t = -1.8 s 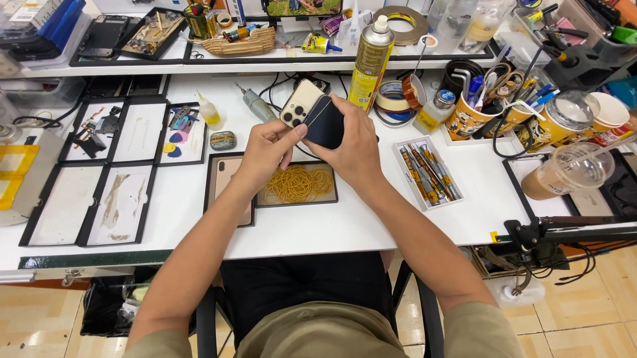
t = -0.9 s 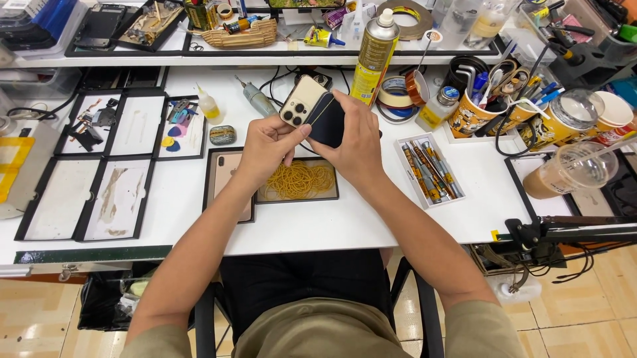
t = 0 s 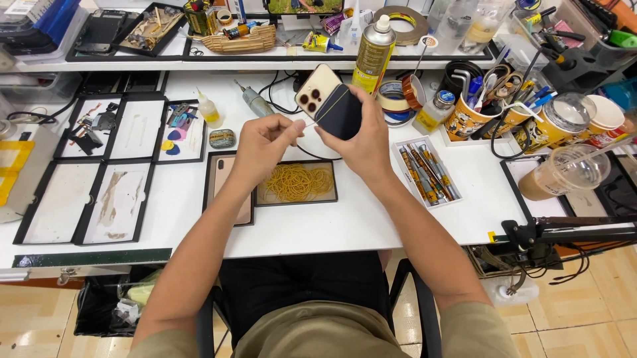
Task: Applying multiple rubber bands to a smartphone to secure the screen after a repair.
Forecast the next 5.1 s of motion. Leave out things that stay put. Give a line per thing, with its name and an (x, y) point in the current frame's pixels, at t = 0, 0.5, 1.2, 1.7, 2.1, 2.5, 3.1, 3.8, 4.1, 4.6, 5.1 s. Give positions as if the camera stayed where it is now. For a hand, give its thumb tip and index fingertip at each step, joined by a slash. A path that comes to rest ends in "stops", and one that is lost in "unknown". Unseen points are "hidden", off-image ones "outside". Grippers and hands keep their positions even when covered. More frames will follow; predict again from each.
stacked gold and dark blue smartphones: (338, 111) (345, 121) (345, 115) (327, 164) (322, 162) (321, 158) (318, 164) (326, 168) (330, 147) (337, 118) (344, 116)
yellow rubber band: (326, 108) (313, 127) (316, 129) (304, 158) (306, 158) (306, 154) (303, 161) (311, 166) (319, 140) (328, 114) (328, 116)
left hand: (303, 123)/(302, 133) (302, 146)/(282, 162) (297, 160)/(274, 173) (285, 121)/(270, 145) (288, 121)/(306, 125) (294, 128)/(309, 119) (296, 132)/(318, 133) (305, 148)/(309, 152) (318, 151)/(320, 150) (302, 125)/(300, 140) (310, 140)/(307, 149)
right hand: (317, 130)/(351, 87) (336, 125)/(341, 98) (333, 124)/(352, 91) (335, 191)/(308, 146) (318, 188)/(304, 147) (314, 186)/(307, 142) (313, 187)/(303, 148) (317, 194)/(314, 153) (318, 170)/(330, 130) (319, 134)/(349, 100) (325, 127)/(354, 97)

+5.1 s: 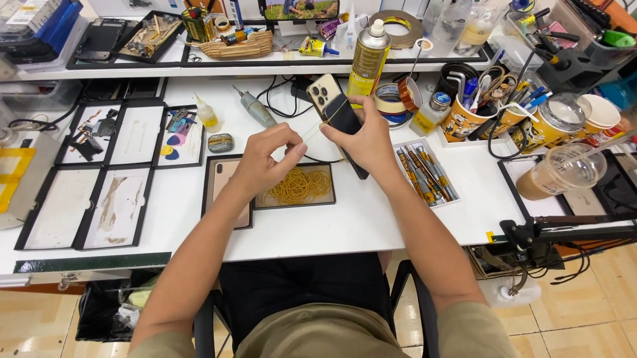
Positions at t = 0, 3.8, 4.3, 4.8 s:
yellow rubber band: (322, 119) (336, 113) (327, 117) (322, 114)
right hand: (321, 130)/(348, 100) (320, 138)/(342, 100) (315, 141)/(337, 102) (312, 137)/(334, 101)

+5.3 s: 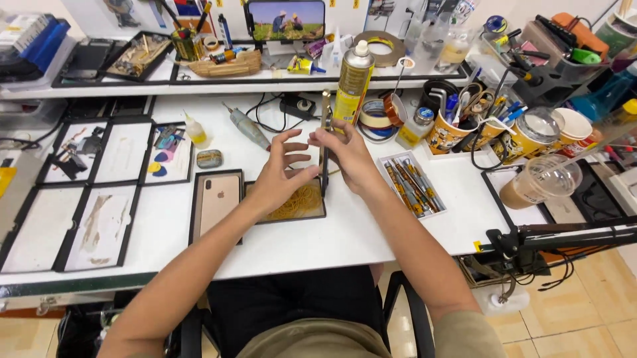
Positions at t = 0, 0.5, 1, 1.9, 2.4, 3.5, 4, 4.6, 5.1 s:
stacked gold and dark blue smartphones: (325, 142) (315, 132) (299, 141) (292, 164) (315, 132) (310, 135) (292, 163) (289, 175) (289, 175)
yellow rubber band: (325, 118) (330, 118) hidden hidden (320, 162) (317, 165) hidden hidden hidden
yellow rubber band: hidden hidden hidden hidden hidden (277, 185) (256, 144) (273, 159) (273, 162)
left hand: (318, 166)/(296, 130) (303, 159)/(288, 129) (272, 160)/(254, 138) (279, 188)/(269, 149) (265, 166)/(263, 159) (275, 190)/(275, 187) (266, 150)/(264, 142) (273, 142)/(272, 137) (255, 127)/(259, 131)
right hand: (316, 128)/(324, 119) (325, 122)/(319, 113) (361, 104)/(362, 83) (296, 190)/(291, 142) (319, 129)/(302, 130) (314, 132)/(297, 133) (293, 193)/(287, 141) (294, 203)/(277, 146) (294, 202)/(277, 155)

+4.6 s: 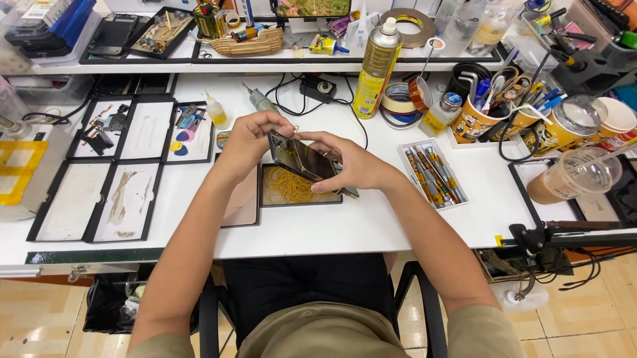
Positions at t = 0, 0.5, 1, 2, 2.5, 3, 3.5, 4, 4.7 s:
stacked gold and dark blue smartphones: (310, 162) (310, 162) (324, 134) (338, 116) (312, 179) (314, 165) (320, 179) (322, 146) (317, 126)
yellow rubber band: (295, 145) (294, 149) (311, 128) (313, 121) (304, 174) (305, 158) (304, 176) (314, 140) (312, 121)
left hand: (294, 129)/(294, 124) (277, 113)/(281, 117) (301, 141)/(295, 139) (294, 147)/(291, 160) (278, 110)/(282, 150) (267, 110)/(309, 133) (280, 126)/(310, 154) (315, 159)/(319, 139) (302, 141)/(285, 96)
right hand: (313, 191)/(298, 133) (314, 190)/(298, 142) (318, 158)/(326, 119) (326, 139)/(344, 84) (321, 206)/(296, 156) (319, 191)/(306, 143) (324, 208)/(307, 164) (320, 177)/(326, 130) (312, 150)/(335, 105)

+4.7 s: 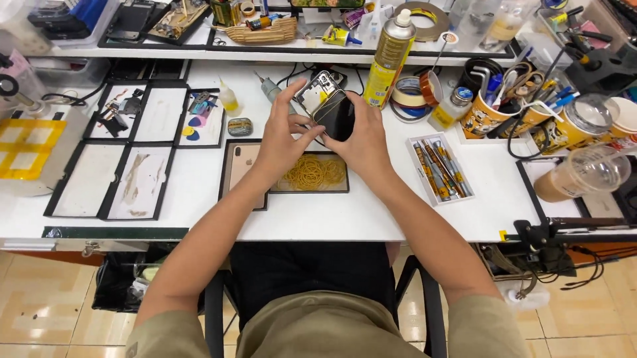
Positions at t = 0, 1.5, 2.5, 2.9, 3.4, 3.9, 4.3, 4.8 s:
stacked gold and dark blue smartphones: (331, 111) (326, 119) (312, 126) (311, 121) (311, 124) (314, 118) (313, 118) (330, 113)
yellow rubber band: (326, 105) (320, 109) (306, 112) (306, 108) (304, 107) (306, 104) (306, 104) (325, 98)
left hand: (315, 125)/(302, 79) (319, 125)/(317, 120) (316, 113)/(306, 90) (316, 119)/(302, 84) (312, 114)/(299, 86) (316, 120)/(302, 80) (317, 122)/(300, 82) (319, 165)/(313, 151)
right hand: (325, 135)/(350, 91) (315, 143)/(343, 86) (314, 156)/(326, 100) (314, 157)/(322, 96) (314, 150)/(326, 99) (318, 142)/(333, 102) (316, 146)/(331, 101) (323, 126)/(342, 90)

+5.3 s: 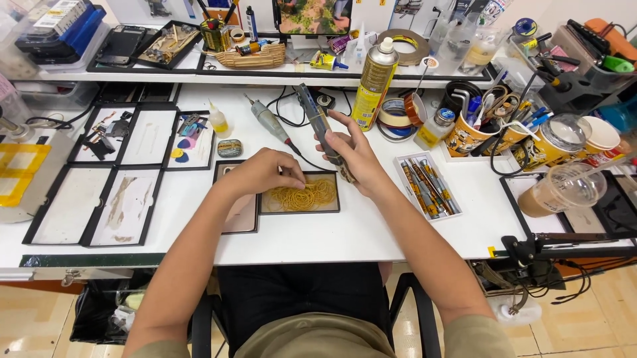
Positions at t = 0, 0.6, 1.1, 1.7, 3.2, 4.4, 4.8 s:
stacked gold and dark blue smartphones: (323, 130) (330, 127) (312, 154) (304, 173) (327, 126) (332, 119) (335, 130)
yellow rubber band: (317, 117) (323, 109) (298, 149) (298, 169) (320, 122) (327, 114) (332, 124)
yellow rubber band: (307, 187) (303, 184) (277, 152) (296, 154) (314, 134) (317, 139) (313, 140)
left hand: (304, 190)/(306, 185) (304, 186)/(304, 180) (293, 152)/(294, 142) (296, 146)/(296, 138) (311, 156)/(319, 156) (312, 159)/(315, 165) (294, 137)/(284, 158)
right hand: (328, 132)/(329, 114) (341, 120)/(320, 122) (321, 185)/(315, 120) (318, 205)/(305, 140) (323, 155)/(333, 113) (325, 147)/(345, 93) (327, 156)/(333, 109)

